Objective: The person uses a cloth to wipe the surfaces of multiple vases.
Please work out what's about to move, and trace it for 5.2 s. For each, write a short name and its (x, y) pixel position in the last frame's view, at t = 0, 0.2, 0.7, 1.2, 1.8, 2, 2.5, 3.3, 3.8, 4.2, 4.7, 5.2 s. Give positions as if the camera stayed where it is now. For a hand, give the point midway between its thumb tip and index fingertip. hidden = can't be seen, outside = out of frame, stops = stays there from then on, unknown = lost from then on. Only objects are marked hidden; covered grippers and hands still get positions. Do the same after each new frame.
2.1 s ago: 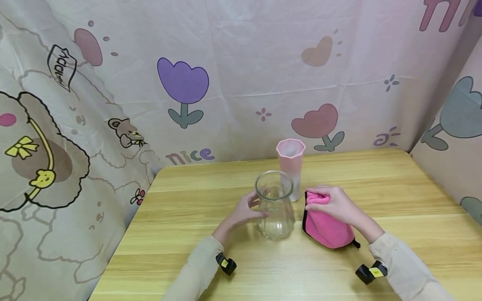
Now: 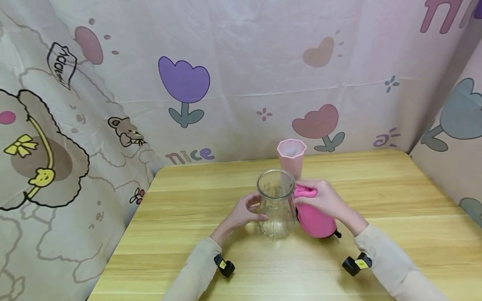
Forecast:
pink cloth with black trim: (316, 217) (312, 221) (316, 226) (324, 229) (306, 205) (305, 210) (307, 215) (314, 226) (325, 238) (324, 223) stops
left hand: (262, 209) (263, 209) (263, 208) (262, 209) (262, 209) (263, 208) (262, 209) (262, 208) (262, 208) (268, 201) (272, 201) (268, 201)
right hand: (289, 196) (286, 203) (286, 205) (290, 207) (294, 180) (291, 186) (288, 192) (286, 203) (290, 215) (298, 196) stops

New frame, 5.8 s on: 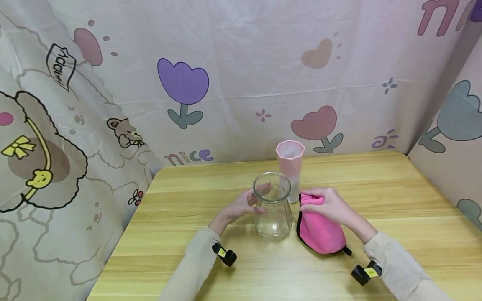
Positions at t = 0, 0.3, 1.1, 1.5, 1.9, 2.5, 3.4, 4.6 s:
pink cloth with black trim: (320, 228) (316, 219) (304, 212) (313, 230) (308, 224) (314, 230) (305, 205) (312, 232)
left hand: (264, 199) (259, 206) (258, 211) stops
right hand: (297, 200) (298, 192) (285, 188) (282, 206) (283, 202) (285, 205) (295, 177) (283, 207)

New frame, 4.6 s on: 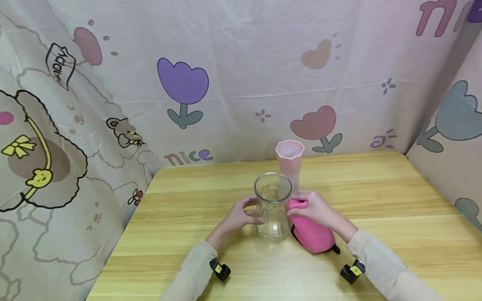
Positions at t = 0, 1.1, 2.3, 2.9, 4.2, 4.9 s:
pink cloth with black trim: (312, 231) (321, 222) (316, 222) (317, 225) (316, 230) (320, 239)
left hand: (258, 212) (261, 206) (268, 203) (263, 201) (258, 210) (258, 210)
right hand: (283, 206) (296, 193) (299, 189) (298, 195) (282, 208) (287, 221)

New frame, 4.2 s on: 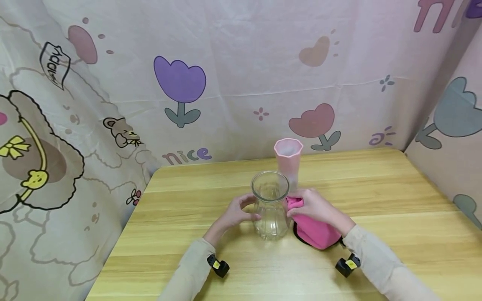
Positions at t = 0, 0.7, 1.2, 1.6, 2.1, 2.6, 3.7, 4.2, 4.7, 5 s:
pink cloth with black trim: (315, 228) (319, 238) (303, 203) (301, 209) (309, 226) (309, 222) (314, 216) stops
left hand: (256, 209) (257, 209) (257, 209) (256, 209) (256, 208) (256, 208) (260, 206) (267, 203) (264, 201) (263, 202)
right hand: (281, 207) (286, 220) (289, 177) (287, 182) (284, 200) (280, 204) (295, 188) (298, 186) stops

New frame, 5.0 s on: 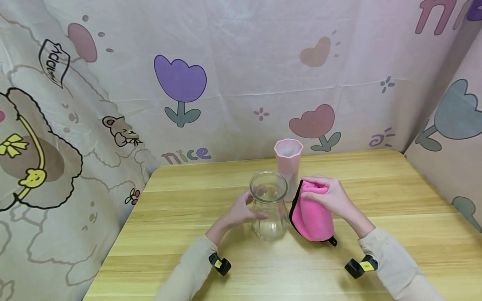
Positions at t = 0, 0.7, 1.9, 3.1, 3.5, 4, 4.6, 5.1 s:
pink cloth with black trim: (312, 216) (312, 217) (303, 221) (313, 232) (318, 228) (301, 206) (310, 225) (312, 229)
left hand: (262, 202) (254, 200) (253, 209) stops
right hand: (299, 186) (297, 189) (280, 199) (280, 210) (285, 203) (286, 181) (283, 202) (281, 207)

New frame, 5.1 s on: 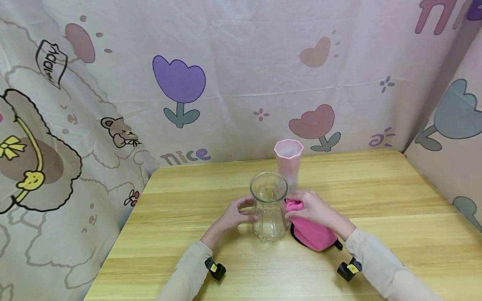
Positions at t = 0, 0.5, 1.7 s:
pink cloth with black trim: (313, 230) (313, 232) (380, 228)
left hand: (253, 211) (253, 211) (232, 207)
right hand: (281, 208) (282, 213) (346, 195)

